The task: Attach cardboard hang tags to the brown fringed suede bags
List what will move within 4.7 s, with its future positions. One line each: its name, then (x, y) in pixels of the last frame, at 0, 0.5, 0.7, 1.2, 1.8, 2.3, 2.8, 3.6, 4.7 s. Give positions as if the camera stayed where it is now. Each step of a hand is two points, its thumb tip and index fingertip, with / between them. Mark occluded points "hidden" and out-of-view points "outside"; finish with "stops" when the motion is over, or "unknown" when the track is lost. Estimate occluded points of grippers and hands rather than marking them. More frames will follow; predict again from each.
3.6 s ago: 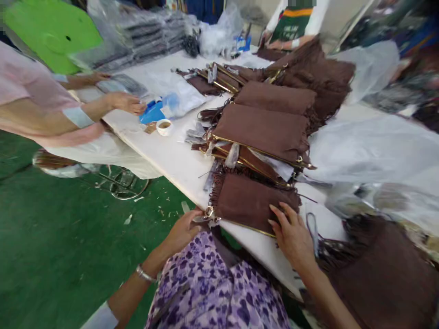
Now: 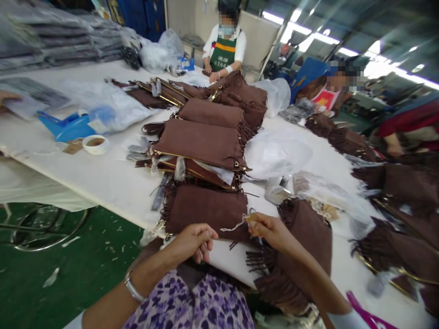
brown fringed suede bag: (206, 210) (206, 210) (206, 210) (206, 210) (206, 210) (206, 210) (217, 214) (220, 207) (217, 209)
cardboard hang tag with string: (251, 220) (251, 222) (232, 238) (207, 243) (185, 244) (165, 245) (167, 248) (162, 254) hidden
left hand: (213, 232)/(215, 238) (222, 242)/(226, 246) (200, 256)/(202, 266) (185, 268)/(181, 284) (152, 251)/(152, 261) (152, 229)/(154, 233) (153, 237)/(155, 240) (159, 218)/(157, 224) (148, 247)/(152, 232)
right hand: (253, 224)/(251, 227) (247, 230)/(245, 237) (236, 239)/(236, 247) (183, 282)/(177, 260) (171, 254)/(169, 258) (171, 225)/(172, 227) (171, 227)/(171, 228) (172, 239)/(176, 242) (169, 234)/(169, 239)

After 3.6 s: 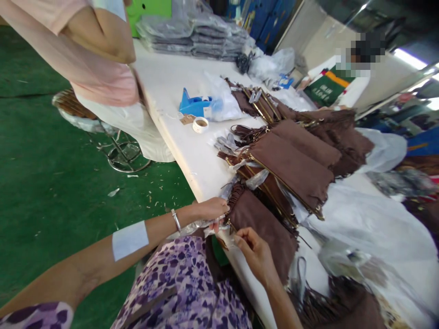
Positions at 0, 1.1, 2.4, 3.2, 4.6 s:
cardboard hang tag with string: (224, 243) hidden (225, 227) (225, 225) hidden
left hand: (230, 211)/(227, 215) (221, 231)/(223, 220) (223, 216)/(225, 220) (227, 207)/(226, 217) (221, 207)/(219, 210)
right hand: (238, 238)/(237, 242) (232, 230)/(230, 233) (235, 215)/(230, 214) (233, 216)/(229, 219) (230, 215)/(223, 213)

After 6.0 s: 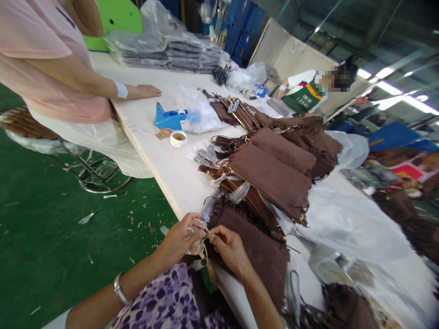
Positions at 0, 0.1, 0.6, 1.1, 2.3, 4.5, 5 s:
brown fringed suede bag: (254, 251) (255, 253) (253, 259) (253, 259) (253, 259) outside outside
cardboard hang tag with string: (211, 272) (212, 274) hidden hidden (204, 241) hidden hidden
left hand: (204, 232)/(202, 219) (206, 241)/(205, 221) (214, 244)/(207, 251) (205, 239)/(205, 246) (191, 231)/(200, 230) unknown
right hand: (212, 238)/(209, 243) (211, 240)/(209, 244) (216, 245)/(211, 248) (203, 285)/(208, 272) (213, 249)/(211, 251) outside outside

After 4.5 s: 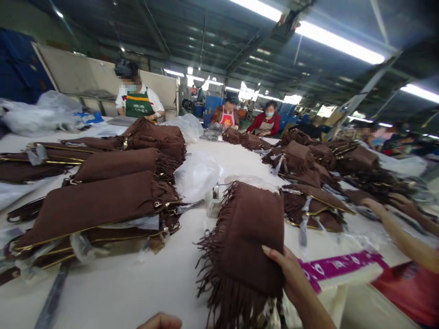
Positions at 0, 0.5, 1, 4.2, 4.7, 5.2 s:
brown fringed suede bag: (248, 238) (240, 228) (221, 230) stops
brown fringed suede bag: (99, 203) (99, 203) (102, 200) (134, 285) stops
right hand: (267, 248)/(263, 240) (223, 226)/(225, 209) (135, 212)/(132, 211) unknown

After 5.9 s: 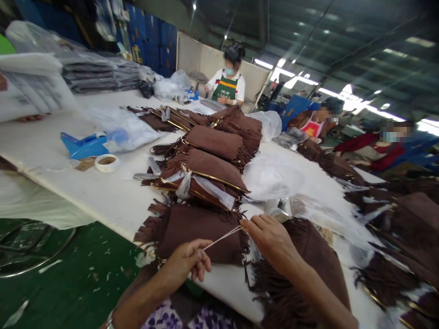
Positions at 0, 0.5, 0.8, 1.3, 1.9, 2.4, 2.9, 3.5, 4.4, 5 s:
brown fringed suede bag: (200, 233) (200, 233) (200, 233) (207, 234) (204, 237) (203, 235) (198, 233) (199, 232) (192, 232) (191, 233)
cardboard hang tag with string: (246, 227) (223, 246) hidden hidden hidden hidden hidden hidden hidden hidden
left hand: (210, 249)/(212, 246) (186, 267)/(185, 278) (168, 269)/(165, 286) (149, 262)/(151, 259) (142, 258)/(151, 261) (146, 263)/(143, 274) (138, 260)/(139, 276) (146, 262)/(151, 261) (134, 247)/(140, 249) (136, 244)/(140, 246)
right hand: (247, 230)/(243, 225) (197, 274)/(182, 261) (172, 278)/(167, 279) (171, 250)/(171, 255) (158, 254)/(156, 260) (157, 255)/(154, 262) (155, 257)/(152, 264) (155, 260)/(151, 264) (154, 250)/(148, 255) (154, 250)/(149, 255)

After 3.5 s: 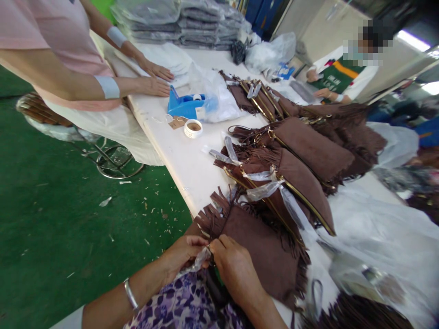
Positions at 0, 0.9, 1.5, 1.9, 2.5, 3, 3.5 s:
brown fringed suede bag: (263, 250) (266, 254) (269, 258) (269, 257) (267, 260) stops
cardboard hang tag with string: hidden hidden hidden (214, 264) (218, 279) (220, 276) (228, 257)
left hand: (210, 251)/(209, 248) (206, 232)/(209, 236) (209, 232)/(212, 235) (208, 238)/(210, 228) (214, 248)/(212, 248) (219, 250)/(210, 250) (217, 240)/(218, 243)
right hand: (216, 252)/(213, 256) (218, 243)/(212, 245) (218, 244)/(213, 245) (220, 242)/(214, 245) (222, 246)/(218, 248) (214, 278)/(211, 273) (235, 269)/(229, 265)

